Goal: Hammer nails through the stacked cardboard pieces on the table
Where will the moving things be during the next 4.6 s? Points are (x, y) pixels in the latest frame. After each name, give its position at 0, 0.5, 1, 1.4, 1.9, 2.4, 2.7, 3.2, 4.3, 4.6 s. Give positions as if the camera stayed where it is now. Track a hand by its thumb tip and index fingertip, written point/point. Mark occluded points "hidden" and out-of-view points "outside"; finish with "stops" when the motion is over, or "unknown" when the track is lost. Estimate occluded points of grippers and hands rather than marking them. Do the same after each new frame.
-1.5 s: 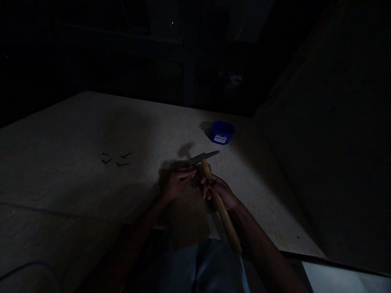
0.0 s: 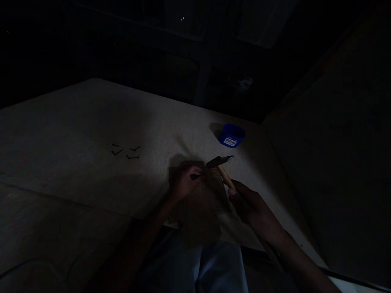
wooden-handled hammer: (238, 195) (234, 200) (235, 198) (238, 203) (221, 207) (222, 211) (227, 217) (242, 219) (245, 225) (239, 221)
stack of brown cardboard pieces: (199, 206) (199, 206) (199, 206) (190, 206) (192, 199) stops
small dark nail: (128, 157) (128, 157) (128, 157) (128, 157) (128, 157) (128, 157) (128, 157) hidden (189, 161) (200, 168)
left hand: (202, 177)/(202, 172) (201, 179)/(201, 170) (202, 178)/(202, 168) (195, 179)/(199, 159) (162, 158)/(166, 151) (180, 183)/(183, 176) (195, 197)/(196, 188) (136, 170)/(138, 163) (193, 161)/(190, 159) (202, 170)/(196, 167)
right hand: (229, 189)/(218, 183) (224, 192)/(215, 190) (228, 189)/(219, 188) (234, 190)/(227, 189) (214, 197)/(210, 193) (215, 202)/(210, 196) (220, 208)/(215, 199) (239, 208)/(235, 200) (241, 209)/(237, 202) (235, 206)/(231, 203)

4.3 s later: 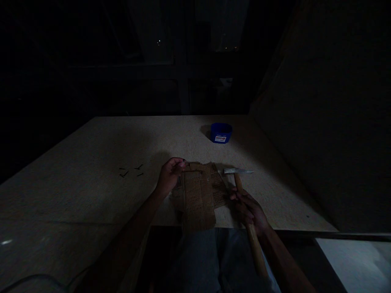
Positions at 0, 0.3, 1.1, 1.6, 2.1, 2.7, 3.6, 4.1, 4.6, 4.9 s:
wooden-handled hammer: (244, 208) (237, 205) (222, 206) (223, 206) (223, 207) (223, 207) (222, 187) (221, 187) (222, 192) (223, 186)
small dark nail: (183, 164) (195, 168) (201, 172) (202, 173) (202, 172) (202, 172) hidden hidden hidden hidden
left hand: (186, 163)/(185, 163) (196, 169)/(192, 169) (200, 172)/(202, 170) (200, 174)/(204, 172) (199, 173)/(203, 172) (200, 175)/(203, 170) stops
right hand: (238, 194)/(234, 190) (230, 193)/(229, 191) (214, 194)/(216, 194) (215, 193)/(217, 193) (215, 193)/(217, 193) (215, 193)/(218, 194) (211, 180)/(210, 189) (209, 179)/(207, 182) (210, 183)/(210, 189) (214, 177)/(213, 182)

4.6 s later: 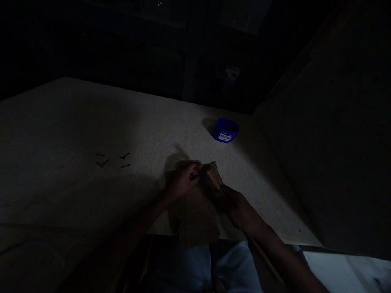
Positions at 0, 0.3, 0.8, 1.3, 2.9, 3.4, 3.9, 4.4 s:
wooden-handled hammer: (229, 203) (234, 200) (220, 212) (226, 218) (259, 253) (268, 276) (266, 276) (244, 246)
small dark nail: (99, 164) (99, 164) (99, 164) (99, 164) (97, 168) (130, 170) (165, 172) (202, 174)
left hand: (198, 178)/(201, 166) (199, 177)/(202, 167) (199, 178)/(201, 162) (157, 148)/(158, 142) (92, 170)/(98, 172) unknown
right hand: (216, 192)/(213, 197) (226, 188)/(219, 190) (220, 192)/(213, 197) (226, 196)/(218, 199) (255, 226)/(243, 222) (265, 248)/(248, 238) (263, 247)/(250, 239) (242, 220)/(233, 223)

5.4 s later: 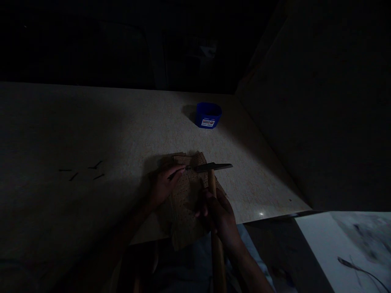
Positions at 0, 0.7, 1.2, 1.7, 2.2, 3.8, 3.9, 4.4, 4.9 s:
wooden-handled hammer: (214, 212) (221, 199) (213, 198) (210, 199) (210, 205) (219, 203) (218, 204) (222, 210) (216, 215)
small dark nail: (74, 177) (74, 177) (74, 177) (74, 177) (74, 177) (74, 177) (74, 177) (74, 180) (161, 170)
right hand: (207, 189)/(204, 199) (209, 189)/(205, 191) (198, 186)/(198, 193) (191, 190)/(191, 194) (200, 195)/(199, 196) (213, 205)/(212, 199) (211, 205)/(211, 199) (214, 206)/(211, 202) (209, 198)/(207, 203)

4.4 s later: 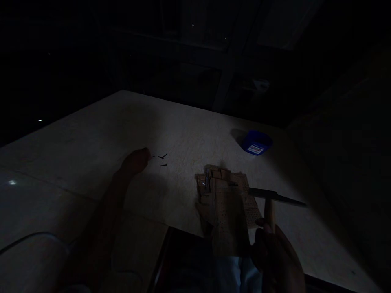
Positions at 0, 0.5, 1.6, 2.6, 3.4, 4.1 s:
wooden-handled hammer: (270, 232) (264, 234) (255, 229) (257, 230) (266, 225) (261, 216)
small dark nail: (148, 160) (215, 176) (231, 183) (232, 183) (230, 181) hidden
left hand: (146, 158)/(149, 160) (214, 175)/(214, 176) (229, 182)/(232, 182) (228, 182)/(233, 183) (227, 183)/(229, 178) (224, 183)/(227, 174)
right hand: (265, 223)/(256, 221) (261, 214)/(252, 220) (254, 204)/(247, 215) (255, 205)/(248, 216) (261, 202)/(252, 207) (250, 198)/(241, 200)

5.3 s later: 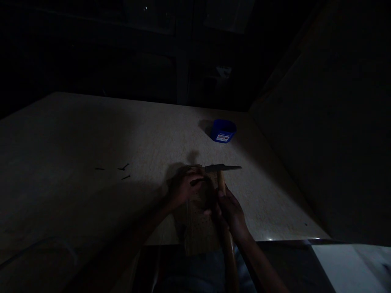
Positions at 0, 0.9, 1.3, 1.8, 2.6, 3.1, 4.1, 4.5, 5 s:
wooden-handled hammer: (224, 209) (223, 213) (224, 213) (227, 212) (255, 223) (240, 215) (234, 212) stops
small dark nail: (126, 177) (126, 177) (126, 177) (126, 177) (129, 177) (195, 173) (200, 179) stops
left hand: (202, 181)/(205, 178) (203, 181)/(206, 179) (203, 182)/(205, 177) (189, 186)/(190, 163) (133, 173)/(134, 176) (194, 174)/(192, 173) (197, 180)/(200, 177) stops
right hand: (219, 190)/(218, 203) (217, 191)/(215, 201) (218, 191)/(216, 201) (222, 193)/(218, 200) (250, 208)/(244, 216) (235, 200)/(232, 213) (230, 194)/(226, 202) stops

